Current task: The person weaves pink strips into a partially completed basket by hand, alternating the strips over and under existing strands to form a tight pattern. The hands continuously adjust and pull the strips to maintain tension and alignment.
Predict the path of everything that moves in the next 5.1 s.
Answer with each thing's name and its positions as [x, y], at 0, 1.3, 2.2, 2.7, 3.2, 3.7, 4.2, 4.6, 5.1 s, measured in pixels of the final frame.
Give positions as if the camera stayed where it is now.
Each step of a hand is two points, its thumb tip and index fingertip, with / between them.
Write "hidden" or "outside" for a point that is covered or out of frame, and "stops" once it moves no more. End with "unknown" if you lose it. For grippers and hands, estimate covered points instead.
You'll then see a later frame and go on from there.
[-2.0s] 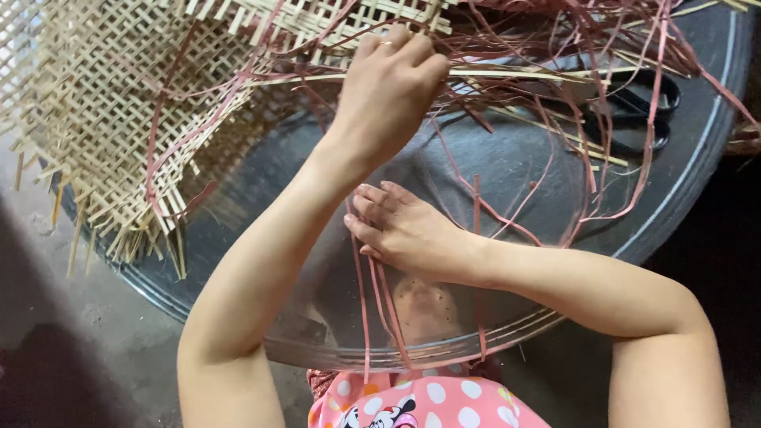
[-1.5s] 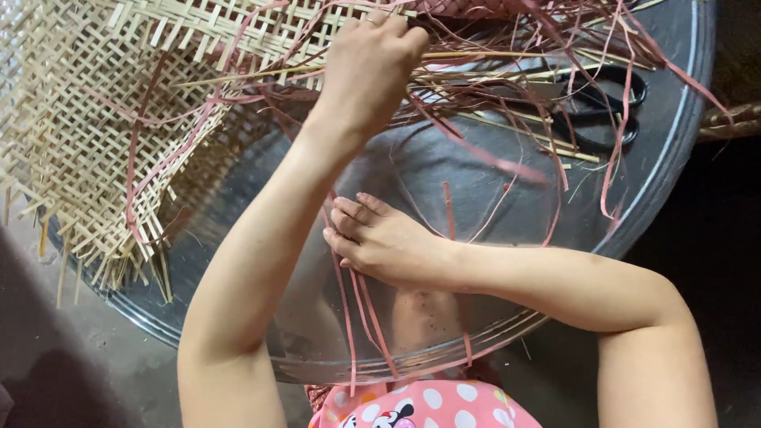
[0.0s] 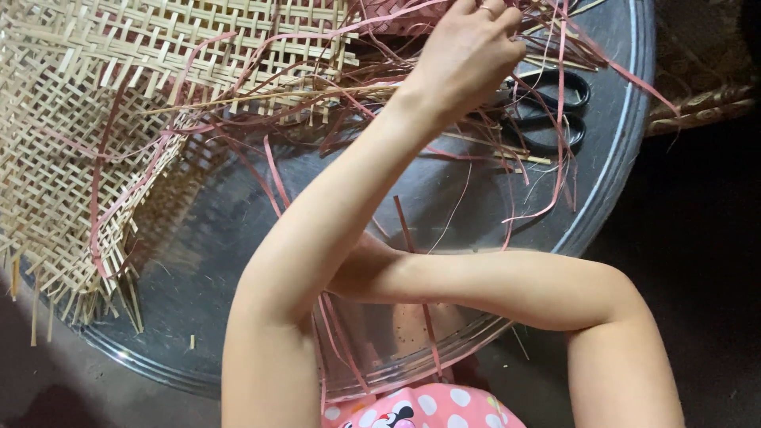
pink strip with a bent end: hidden hidden [263, 292] [262, 287] [262, 288] [277, 279] [287, 276] [263, 287] [247, 277]
thin pink strip: hidden [303, 282] [275, 279] [275, 275] [273, 276] [275, 273] [283, 268] [261, 282] [232, 284]
flat pink strip: hidden [317, 286] [297, 264] [297, 263] [295, 265] [296, 262] [302, 260] [314, 260] [301, 260]
flat pink strip: hidden [324, 288] [303, 261] [304, 260] [302, 262] [303, 259] [308, 258] [316, 259] [308, 264]
right hand: [324, 209]/[346, 126] [305, 279]/[290, 251] [294, 283]/[277, 255] [296, 283]/[279, 259] [293, 284]/[278, 259] [298, 282]/[280, 258] [302, 276]/[286, 250] [312, 272]/[302, 237] [293, 285]/[297, 238]

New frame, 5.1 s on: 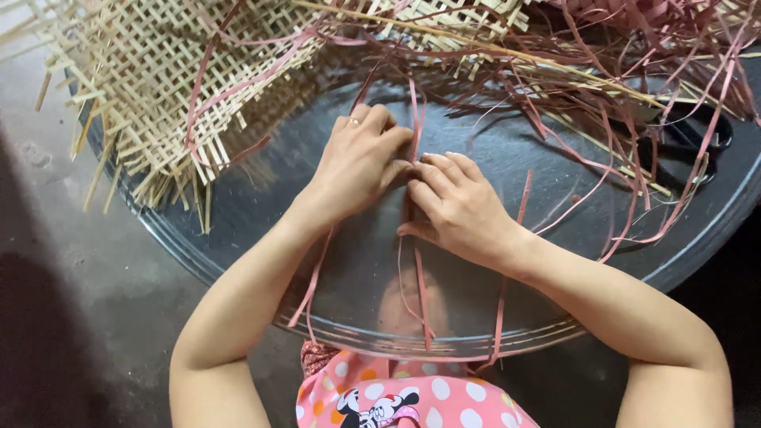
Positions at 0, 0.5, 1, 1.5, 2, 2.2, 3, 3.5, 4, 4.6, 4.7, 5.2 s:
pink strip with a bent end: [339, 208] [337, 196] [334, 199] [333, 200] [327, 199] [324, 195] [299, 190] [283, 199] [280, 198] [294, 188] [304, 187] [343, 203]
thin pink strip: [338, 210] [339, 199] [336, 201] [334, 203] [338, 199] [338, 199] [338, 199] [338, 199] [338, 199] [338, 199] [338, 199] [374, 207]
left hand: [407, 166]/[407, 141] [415, 163]/[434, 154] [410, 168]/[428, 146] [411, 168]/[419, 155] [393, 151]/[404, 135] [367, 130]/[368, 129] [347, 127]/[354, 122] [319, 155]/[327, 160] [327, 161]/[330, 172] [342, 155]/[355, 159] [355, 161]/[366, 165] [396, 184]/[398, 186]
right hand: [391, 230]/[411, 185] [391, 222]/[403, 200] [392, 228]/[392, 210] [393, 231]/[392, 214] [383, 243]/[390, 215] [384, 244]/[390, 215] [385, 245]/[392, 217] [397, 240]/[393, 219] [396, 240]/[391, 217] [388, 244]/[394, 218] stops

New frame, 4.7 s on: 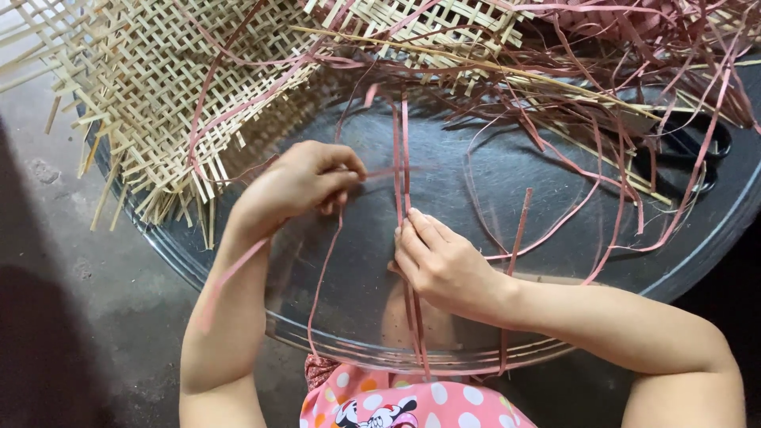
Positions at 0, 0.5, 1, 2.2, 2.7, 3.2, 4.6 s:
pink strip with a bent end: [303, 204] [342, 219] [353, 239] [352, 238] [353, 239] [354, 216] [366, 213]
thin pink strip: [340, 216] [372, 225] [374, 220] [383, 220] [386, 218] stops
flat pink strip: [408, 226] [408, 226] [408, 222] [410, 224] [407, 225] [411, 222] [424, 225]
left hand: [354, 178]/[365, 182] [394, 200]/[397, 202] [374, 228]/[386, 212] [388, 197]/[385, 176] [398, 196]/[395, 176] [301, 224]/[321, 191] [382, 212]/[386, 212]
right hand: [387, 260]/[393, 234] [386, 258]/[392, 233] [387, 256]/[393, 230] [396, 256]/[395, 231] [397, 257]/[394, 232] [395, 257]/[399, 234] [410, 256]/[396, 237]

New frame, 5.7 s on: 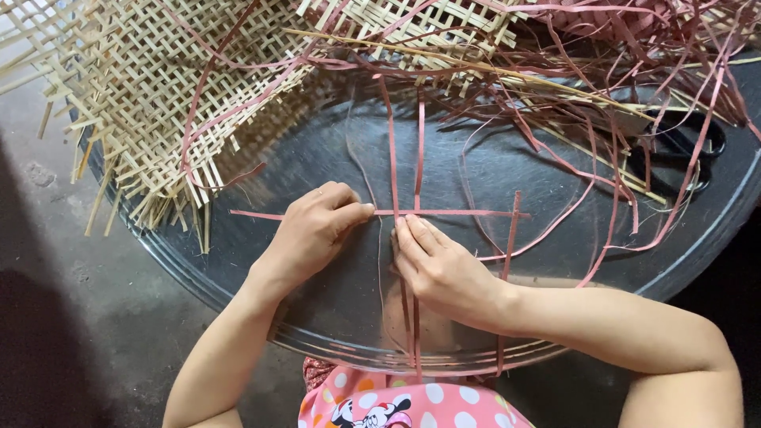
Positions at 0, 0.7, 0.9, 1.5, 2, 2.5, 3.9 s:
left hand: [362, 205]/[372, 208] [383, 219]/[382, 211] [386, 222]/[386, 207] [390, 236]/[393, 209] [393, 237]/[396, 207] [392, 232]/[399, 209] [390, 241]/[392, 208]

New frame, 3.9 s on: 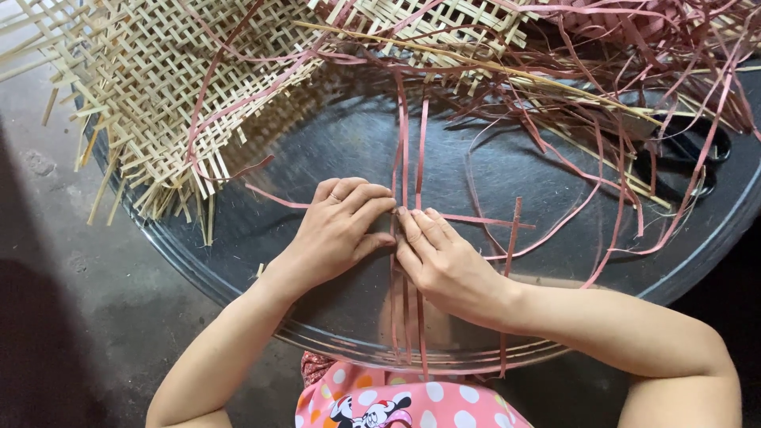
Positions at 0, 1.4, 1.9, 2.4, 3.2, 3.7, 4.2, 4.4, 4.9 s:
left hand: [394, 237]/[397, 203] [394, 236]/[392, 209] [426, 183]/[434, 183] [428, 196]/[424, 200] [387, 210]/[384, 214] [388, 208]/[384, 215] [390, 249]/[389, 255] [385, 251]/[393, 247] [398, 239]/[393, 217]
right hand: [395, 261]/[392, 234] [392, 261]/[386, 228] [390, 261]/[390, 230] [394, 260]/[397, 243] [402, 257]/[390, 230] [399, 257]/[387, 226] [396, 259]/[386, 227] [395, 255]/[386, 224] [401, 265]/[393, 208]

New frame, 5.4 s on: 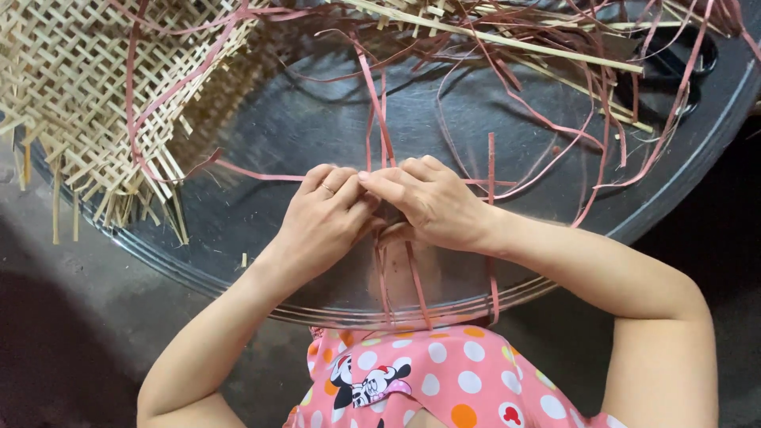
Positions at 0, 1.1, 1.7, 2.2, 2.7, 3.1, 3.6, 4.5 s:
left hand: [386, 216]/[374, 195] [388, 220]/[391, 191] [389, 221]/[391, 198] [387, 223]/[387, 201] [393, 226]/[372, 183] stops
right hand: [375, 236]/[360, 177] [396, 204]/[395, 189] [395, 206]/[393, 189] [392, 207]/[384, 185] [391, 206]/[379, 186] [384, 207]/[380, 185] [380, 210]/[379, 183] [383, 217]/[375, 182]

